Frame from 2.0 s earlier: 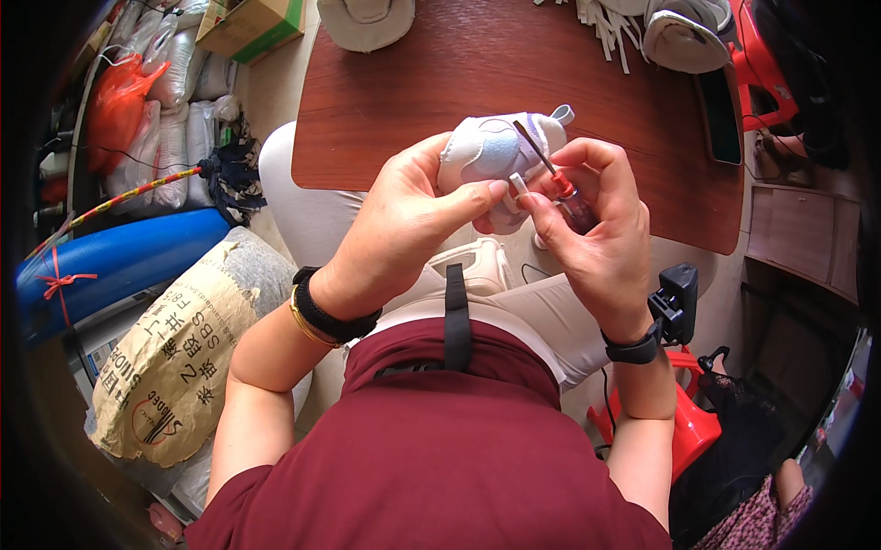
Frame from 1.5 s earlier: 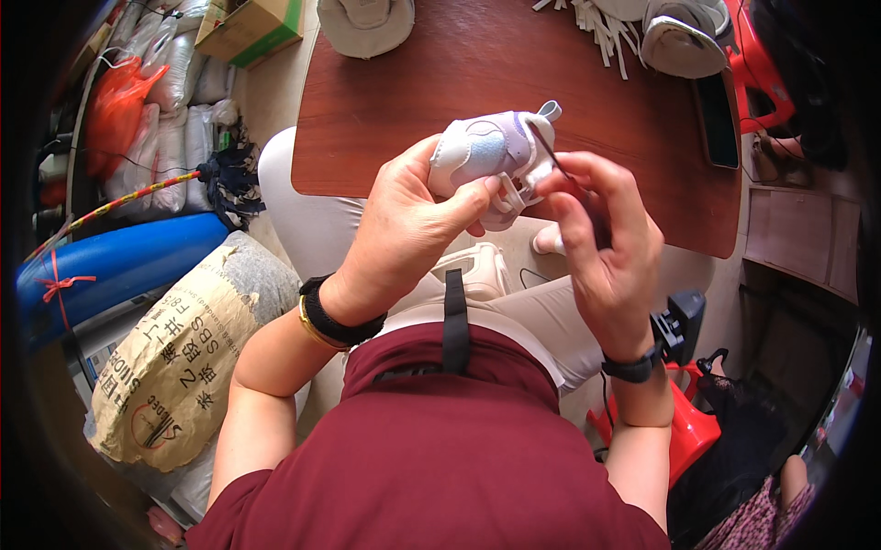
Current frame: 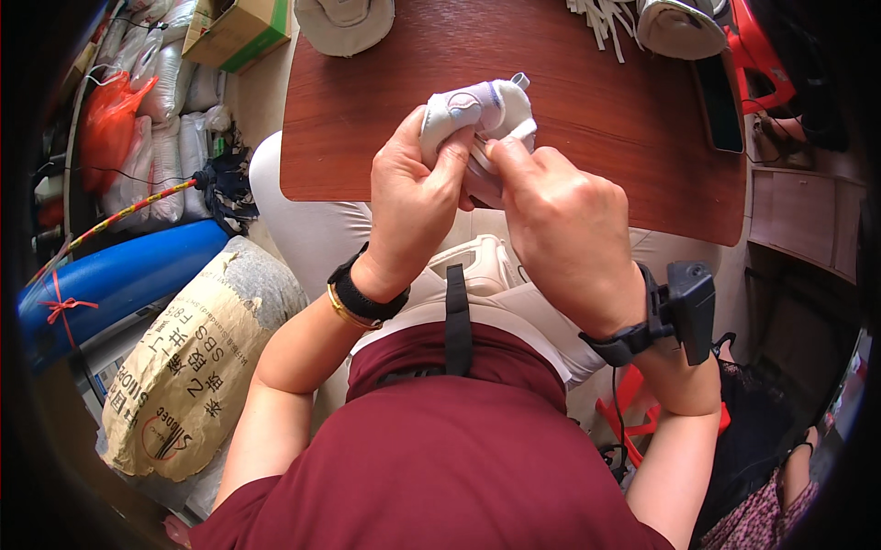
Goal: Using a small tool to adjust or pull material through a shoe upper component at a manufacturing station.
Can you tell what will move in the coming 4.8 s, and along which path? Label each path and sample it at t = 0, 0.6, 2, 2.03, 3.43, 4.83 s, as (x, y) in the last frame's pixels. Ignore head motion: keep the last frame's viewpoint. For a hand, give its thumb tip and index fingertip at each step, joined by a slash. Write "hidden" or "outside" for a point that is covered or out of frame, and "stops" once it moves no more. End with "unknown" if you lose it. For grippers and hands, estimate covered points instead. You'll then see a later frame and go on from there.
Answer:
white and lavender shoe upper: (476, 126) (467, 115) (452, 105) (449, 102) (484, 189) (476, 128)
red-handled screwdriver: (489, 143) (492, 148) hidden hidden (527, 165) (538, 169)
left hand: (470, 131)/(480, 116) (456, 117)/(461, 107) (436, 112)/(443, 101) (435, 110)/(441, 98) (475, 231)/(490, 228) (486, 152)/(483, 126)
right hand: (511, 194)/(502, 159) (488, 162)/(482, 147) (460, 156)/(463, 130) (459, 151)/(462, 126) (513, 197)/(518, 168) (508, 172)/(531, 163)

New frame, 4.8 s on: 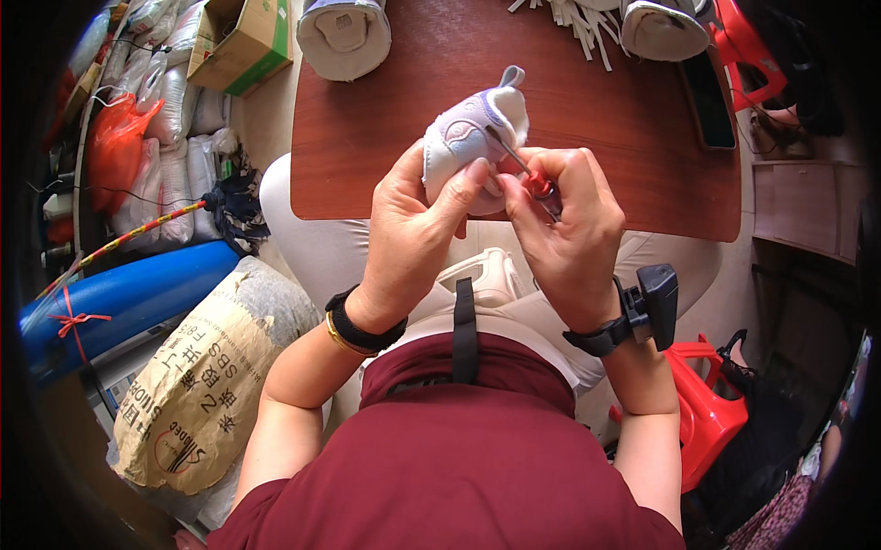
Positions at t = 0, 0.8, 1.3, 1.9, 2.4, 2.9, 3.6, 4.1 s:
white and lavender shoe upper: (472, 144) (446, 145) (447, 151) (455, 154) (458, 195) (453, 185) (475, 155) (456, 151)
red-handled screwdriver: (531, 179) (522, 169) (518, 154) (524, 157) (540, 182) (507, 199) (520, 178) (514, 182)
left hand: (482, 166)/(478, 142) (439, 166)/(443, 142) (442, 175)/(445, 150) (443, 162)/(449, 146) (476, 164)/(486, 156) (476, 150)/(487, 143) (449, 185)/(432, 165) (457, 210)/(447, 188)
right hand: (504, 183)/(525, 174) (483, 178)/(512, 151) (467, 183)/(497, 143) (479, 190)/(501, 147) (513, 217)/(526, 184) (496, 219)/(496, 190) (490, 188)/(486, 185) (477, 190)/(484, 187)

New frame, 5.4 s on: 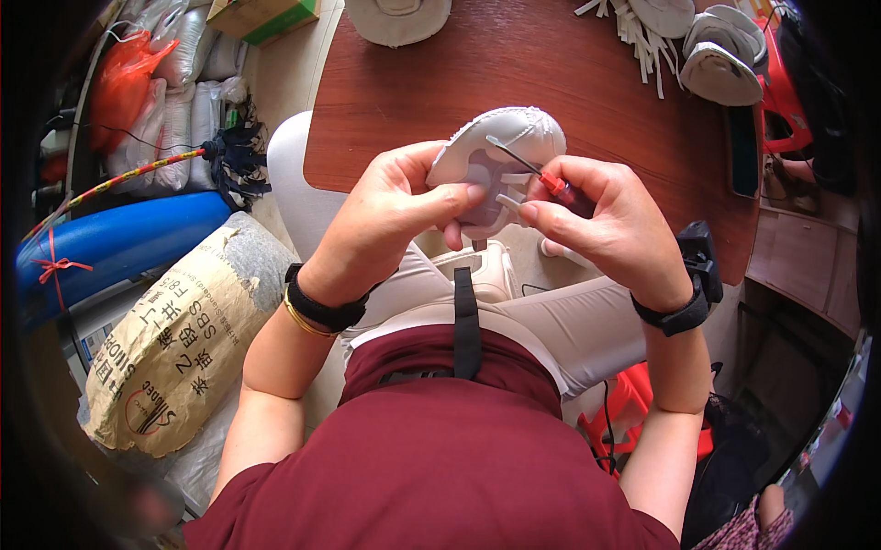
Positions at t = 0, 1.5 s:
red-handled screwdriver: (548, 180) (525, 220)
right hand: (524, 209)/(533, 212) (581, 257)/(542, 217)

